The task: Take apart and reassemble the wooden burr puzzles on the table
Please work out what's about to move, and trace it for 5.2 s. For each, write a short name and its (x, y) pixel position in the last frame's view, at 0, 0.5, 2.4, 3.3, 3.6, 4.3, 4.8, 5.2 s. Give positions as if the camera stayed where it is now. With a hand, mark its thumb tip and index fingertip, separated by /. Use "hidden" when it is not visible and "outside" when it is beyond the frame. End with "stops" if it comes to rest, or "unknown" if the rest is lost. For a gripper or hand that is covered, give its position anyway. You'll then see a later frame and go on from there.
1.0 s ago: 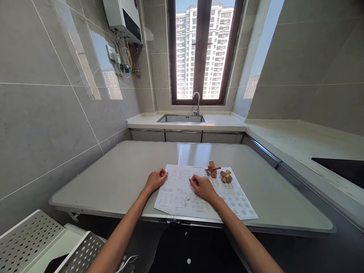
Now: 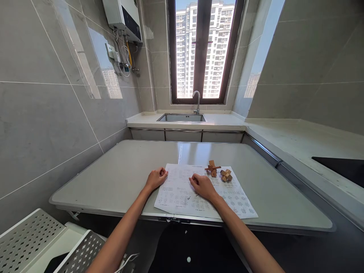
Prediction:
light wooden burr puzzle: (226, 176) (226, 176) hidden (194, 171) (195, 170) (189, 169) (189, 174) (190, 172)
left hand: (168, 172)/(165, 176) (168, 172)/(165, 176) (168, 172)/(165, 176) (185, 169)/(185, 170) (194, 172)/(201, 174) (193, 177)/(190, 165) (190, 180)/(196, 173) (193, 180)/(194, 168)

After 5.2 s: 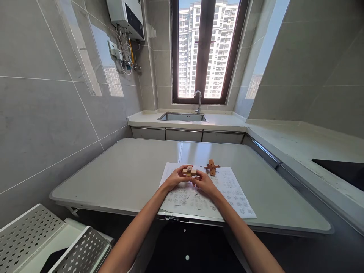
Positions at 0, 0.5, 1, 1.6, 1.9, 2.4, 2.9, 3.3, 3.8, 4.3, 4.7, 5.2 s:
left hand: (193, 179)/(194, 167) (193, 179)/(193, 166) (193, 178)/(193, 164) (191, 174)/(192, 166) (192, 174)/(192, 167) (195, 180)/(193, 171) (194, 177)/(193, 168) (188, 168)/(185, 163) (195, 180)/(189, 171) (194, 178)/(188, 170) stops
right hand: (188, 178)/(188, 174) (189, 177)/(189, 174) (189, 177)/(189, 175) (189, 177)/(190, 173) (190, 176)/(188, 176) (190, 180)/(193, 181) (190, 179)/(192, 181) (191, 177)/(193, 179) (197, 173)/(199, 176) (199, 173)/(201, 176) (200, 170)/(203, 173) (203, 167)/(207, 166)

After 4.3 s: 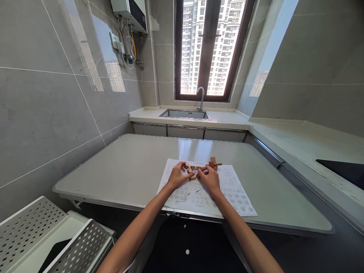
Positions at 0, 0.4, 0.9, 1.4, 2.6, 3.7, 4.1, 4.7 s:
light wooden burr puzzle: (192, 172) (194, 172) (194, 173) (193, 174) (193, 174) (192, 177) (191, 177) (182, 169)
left hand: (195, 175)/(190, 166) (194, 174)/(188, 166) (193, 174)/(188, 168) (193, 174)/(188, 167) (188, 173)/(183, 165) (197, 186)/(195, 171) (197, 184)/(195, 172) (187, 172)/(186, 166)
right hand: (200, 170)/(202, 173) (201, 167)/(205, 170) (204, 164)/(208, 164) (202, 169)/(199, 171) (202, 168)/(200, 171) (198, 171)/(196, 172) stops

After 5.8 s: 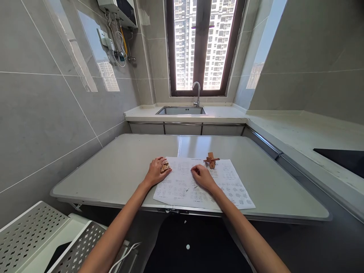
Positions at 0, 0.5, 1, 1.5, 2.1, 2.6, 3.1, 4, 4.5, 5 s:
left hand: (171, 170)/(168, 160) (165, 187)/(163, 171) (158, 178)/(158, 175) (156, 179)/(152, 185) (151, 188)/(144, 190) stops
right hand: (193, 171)/(191, 172) (203, 193)/(199, 187) (204, 191)/(200, 189) (204, 191)/(200, 190) (203, 191)/(199, 190) (211, 183)/(211, 169) (215, 171)/(202, 155) (212, 166)/(195, 162) (211, 164)/(197, 163) (209, 158)/(203, 159)

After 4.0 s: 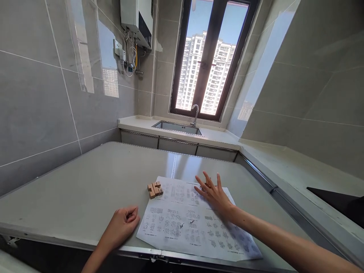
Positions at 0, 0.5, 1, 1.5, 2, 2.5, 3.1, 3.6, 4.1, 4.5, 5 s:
brown wooden cross puzzle (slotted main slat): hidden hidden hidden (195, 205) (191, 207) (186, 202) (185, 219) (187, 221) (194, 210) (194, 214) (191, 209)
left hand: (136, 218)/(127, 220) (136, 220)/(127, 222) (136, 220)/(127, 223) (164, 207)/(155, 216) (191, 202)/(188, 204) (180, 197)/(181, 200) (192, 238)/(188, 201) (196, 242)/(193, 204) (202, 231)/(194, 193) (199, 240)/(194, 195) (197, 231)/(190, 195)
right hand: (212, 195)/(194, 188) (210, 192)/(195, 188) (209, 184)/(202, 184) (196, 203)/(192, 198) (193, 207)/(191, 200) (191, 206)/(191, 210) (194, 221)/(196, 228) (195, 224)/(197, 233) (194, 221)/(189, 225) (206, 210)/(207, 231) (199, 206)/(199, 224)

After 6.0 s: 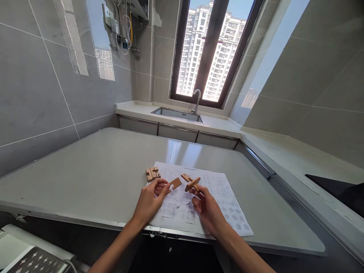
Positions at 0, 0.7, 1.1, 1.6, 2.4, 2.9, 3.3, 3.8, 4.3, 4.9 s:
brown wooden cross puzzle (slotted main slat): (192, 184) (189, 189) (181, 197) (189, 198) (189, 201) (188, 205) (178, 203) (172, 202) (168, 197) (163, 192)
brown notched wooden slat: (172, 186) (168, 191) hidden hidden hidden (169, 192) (169, 192) (168, 194) (164, 190) (159, 186)
brown notched wooden slat: (188, 180) (184, 187) (184, 196) (183, 197) (180, 197) (164, 184) (163, 186) (164, 187) (161, 184) (158, 181)
left hand: (172, 185)/(169, 185) (170, 192)/(171, 183) (177, 196)/(183, 191) (175, 196)/(181, 193) (172, 196)/(178, 196) (163, 188)/(159, 189) (161, 188)/(157, 191) (164, 191)/(161, 191) (173, 203)/(182, 194) (154, 188)/(153, 188)
right hand: (197, 184)/(195, 189) (195, 186)/(191, 197) (188, 194)/(180, 195) (191, 193)/(183, 194) (191, 196)/(184, 194) (189, 198)/(188, 195) (176, 196)/(179, 193) (173, 202)/(178, 190) (192, 202)/(190, 196) (201, 200)/(198, 202)

